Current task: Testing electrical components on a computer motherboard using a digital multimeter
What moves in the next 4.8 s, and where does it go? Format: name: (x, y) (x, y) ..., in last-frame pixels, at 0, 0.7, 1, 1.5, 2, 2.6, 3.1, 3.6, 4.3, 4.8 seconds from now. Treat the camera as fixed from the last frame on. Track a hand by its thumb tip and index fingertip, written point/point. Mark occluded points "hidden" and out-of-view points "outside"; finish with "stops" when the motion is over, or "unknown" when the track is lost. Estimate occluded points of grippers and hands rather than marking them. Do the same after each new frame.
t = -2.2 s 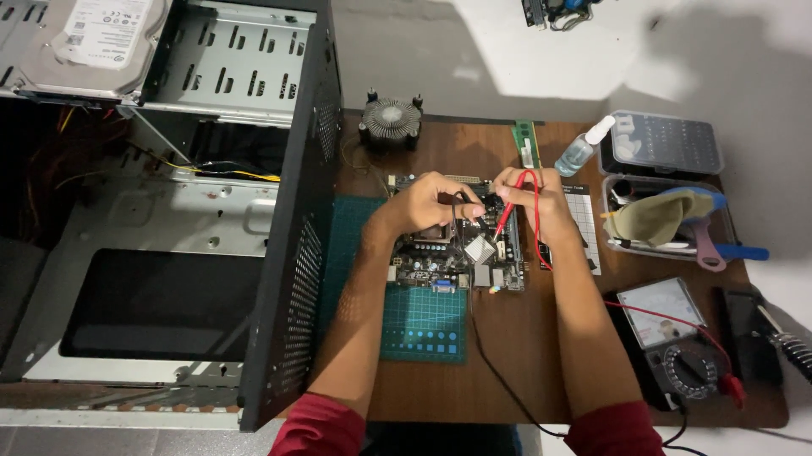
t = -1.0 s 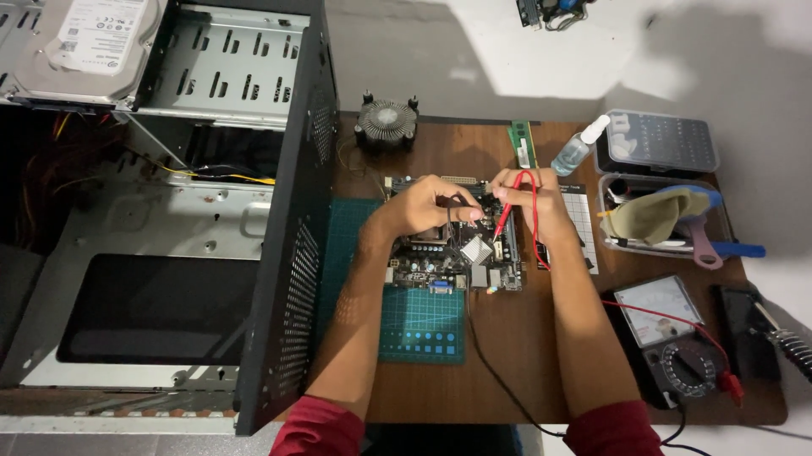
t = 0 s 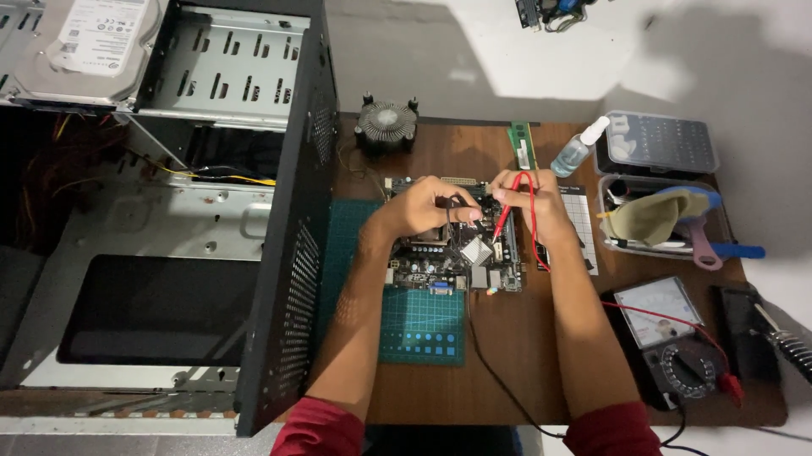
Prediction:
red multimeter probe: (504, 217) (502, 219) (506, 215) (506, 215) (506, 214) (518, 202) stops
left hand: (484, 217)/(479, 221) (485, 217)/(479, 222) (488, 214)/(482, 220) (488, 215)/(484, 220) (489, 215)/(484, 220) (488, 211)/(488, 212) (490, 214)/(491, 212) (489, 214)/(491, 211) (484, 206)/(488, 204) (482, 206)/(488, 205)
right hand: (493, 196)/(507, 206) (491, 194)/(506, 206) (497, 191)/(512, 204) (494, 191)/(510, 205) (493, 193)/(510, 205) (516, 160)/(518, 193) (503, 164)/(511, 196) (505, 163)/(512, 195) (513, 154)/(514, 190) (509, 151)/(510, 190)

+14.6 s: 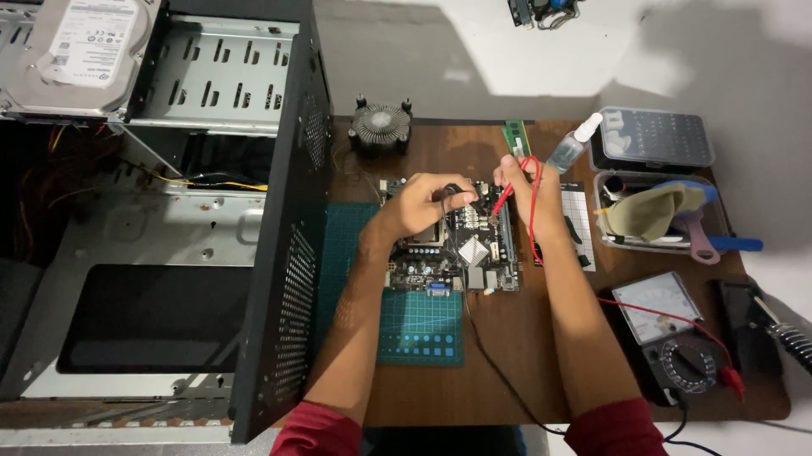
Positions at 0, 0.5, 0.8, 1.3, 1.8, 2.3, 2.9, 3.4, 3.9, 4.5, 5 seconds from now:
right hand: (504, 153)/(505, 186) (515, 147)/(511, 182) (524, 145)/(517, 183) (515, 146)/(511, 186) stops

